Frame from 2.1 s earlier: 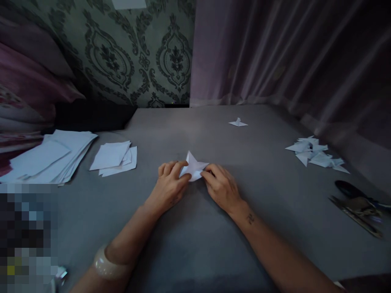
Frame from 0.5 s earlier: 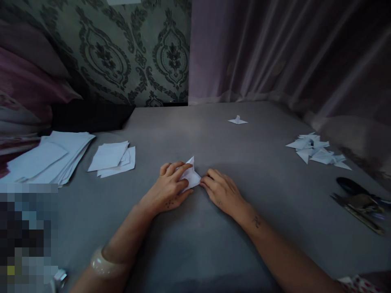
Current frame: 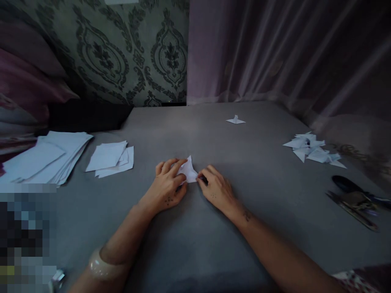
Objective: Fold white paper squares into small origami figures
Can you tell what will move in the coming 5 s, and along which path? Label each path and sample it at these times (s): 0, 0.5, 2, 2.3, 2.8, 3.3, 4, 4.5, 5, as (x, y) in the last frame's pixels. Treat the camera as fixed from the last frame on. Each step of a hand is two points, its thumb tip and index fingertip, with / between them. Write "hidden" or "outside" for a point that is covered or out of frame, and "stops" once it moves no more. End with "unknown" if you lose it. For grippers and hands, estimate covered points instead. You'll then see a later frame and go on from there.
white folded origami paper: (189, 172) (188, 171) (192, 169) (192, 172) (191, 172) (188, 170) (192, 168) (196, 168) (197, 163)
left hand: (185, 183)/(186, 180) (182, 178)/(179, 176) (192, 187)/(200, 182) (181, 176)/(187, 170) (185, 177)/(189, 176) (180, 165)/(180, 165) (185, 168)/(183, 165) (186, 174)/(192, 165) (185, 172)/(186, 160)
right hand: (199, 179)/(198, 180) (202, 188)/(192, 185) (215, 183)/(205, 185) (213, 177)/(206, 176) (201, 171)/(198, 169) (210, 168)/(208, 171) (203, 172)/(201, 169) (205, 172)/(202, 169) (209, 170)/(205, 169)

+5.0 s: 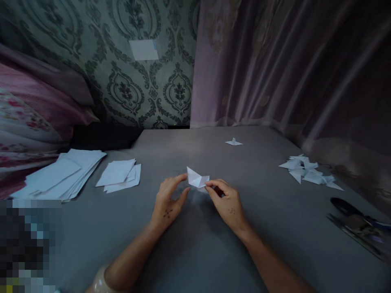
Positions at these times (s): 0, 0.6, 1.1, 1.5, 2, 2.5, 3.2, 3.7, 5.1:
white folded origami paper: (197, 180) (197, 184) (197, 190) (197, 192) (197, 198) (197, 198) (196, 191) (195, 200) (195, 185)
left hand: (187, 189)/(188, 177) (189, 190)/(194, 187) (193, 193)/(197, 190) (193, 193)/(196, 192) (194, 191)/(196, 194) (197, 194)/(194, 194) (198, 195)/(194, 194) (198, 194)/(197, 196) (189, 187)/(195, 182)
right hand: (209, 187)/(205, 186) (209, 187)/(204, 187) (203, 191)/(200, 190) (202, 192)/(200, 193) (201, 194)/(201, 195) (200, 193)/(198, 194) (198, 193)/(196, 194) (197, 197)/(194, 204) (205, 186)/(197, 181)

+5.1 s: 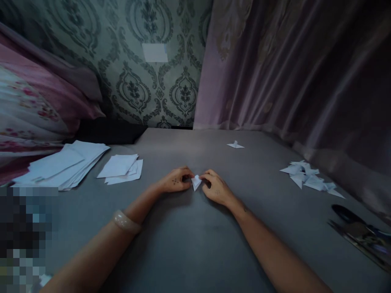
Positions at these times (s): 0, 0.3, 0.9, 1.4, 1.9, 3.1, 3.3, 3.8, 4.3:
white folded origami paper: (196, 182) (197, 182) (196, 180) (196, 180) (197, 179) (194, 169) (196, 172) (198, 184) (198, 184)
left hand: (190, 184)/(196, 180) (193, 180)/(195, 181) (193, 176)/(193, 178) (193, 177)/(194, 177) (199, 185)/(196, 185) (195, 167)/(194, 167) (197, 170)/(196, 172) (198, 180)/(198, 178) (192, 186)/(197, 183)
right hand: (205, 184)/(198, 179) (201, 183)/(198, 180) (201, 177)/(201, 180) (201, 177)/(201, 179) (205, 184)/(199, 183) (206, 169)/(205, 168) (202, 172)/(203, 170) (201, 179)/(201, 179) (205, 184)/(199, 183)

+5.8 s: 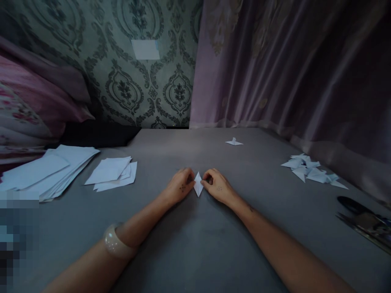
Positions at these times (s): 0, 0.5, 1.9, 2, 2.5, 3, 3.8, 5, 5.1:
white folded origami paper: (199, 185) (198, 184) (202, 171) (202, 171) (199, 168) (203, 172) (200, 175) (196, 181) (196, 181)
left hand: (193, 182)/(195, 182) (189, 194)/(196, 193) (199, 173)/(197, 163) (200, 173)/(199, 168) (197, 169)/(199, 169) (203, 177)/(203, 168) (200, 173)/(200, 174) (201, 172)/(202, 171) (202, 172)/(203, 171)
right hand: (203, 181)/(202, 181) (207, 188)/(199, 186) (204, 173)/(204, 172) (204, 172)/(204, 172) (206, 172)/(205, 169) (206, 169)/(203, 170) (205, 171)/(201, 174) (199, 175)/(204, 174) (200, 175)/(202, 174)

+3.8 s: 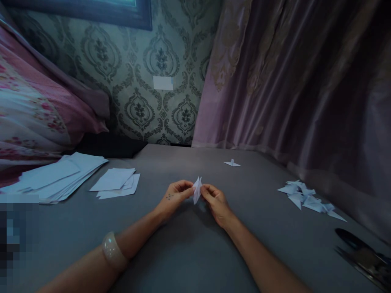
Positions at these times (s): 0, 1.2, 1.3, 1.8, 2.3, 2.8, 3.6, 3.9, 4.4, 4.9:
white folded origami paper: (197, 190) (193, 196) (193, 196) (194, 199) (194, 201) (194, 202) (193, 196) (195, 200) (196, 205) (197, 203)
left hand: (197, 188)/(197, 189) (198, 187)/(199, 187) (199, 187)/(200, 187) (201, 191)/(202, 192) (202, 191)/(202, 193) (202, 192)/(201, 194) (198, 188)/(197, 193) (196, 195)/(195, 192) (188, 205)/(195, 202) (194, 199)/(194, 202)
right hand: (202, 187)/(198, 189) (196, 191)/(200, 190) (197, 190)/(199, 190) (200, 189)/(200, 190) (199, 190)/(198, 191) (200, 189)/(200, 190) (199, 187)/(199, 191) (197, 195)/(199, 193) (202, 203)/(194, 200) (201, 201)/(199, 204)

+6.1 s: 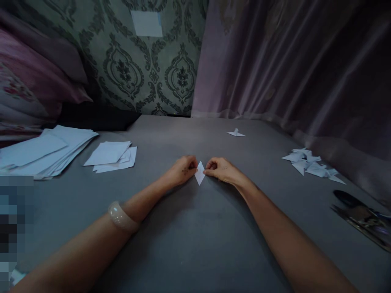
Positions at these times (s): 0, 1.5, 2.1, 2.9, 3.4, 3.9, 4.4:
white folded origami paper: (200, 173) (201, 170) (206, 168) (204, 177) (204, 173) stops
left hand: (196, 170)/(198, 170) (202, 176)/(197, 179) (203, 161)/(203, 168) (196, 175)/(200, 174) (200, 175)/(199, 179) (201, 175)/(196, 180) (200, 175)/(195, 180)
right hand: (204, 172)/(206, 171) (215, 178)/(206, 175) (210, 167)/(207, 169) (214, 180)/(204, 176) (210, 174)/(207, 177) stops

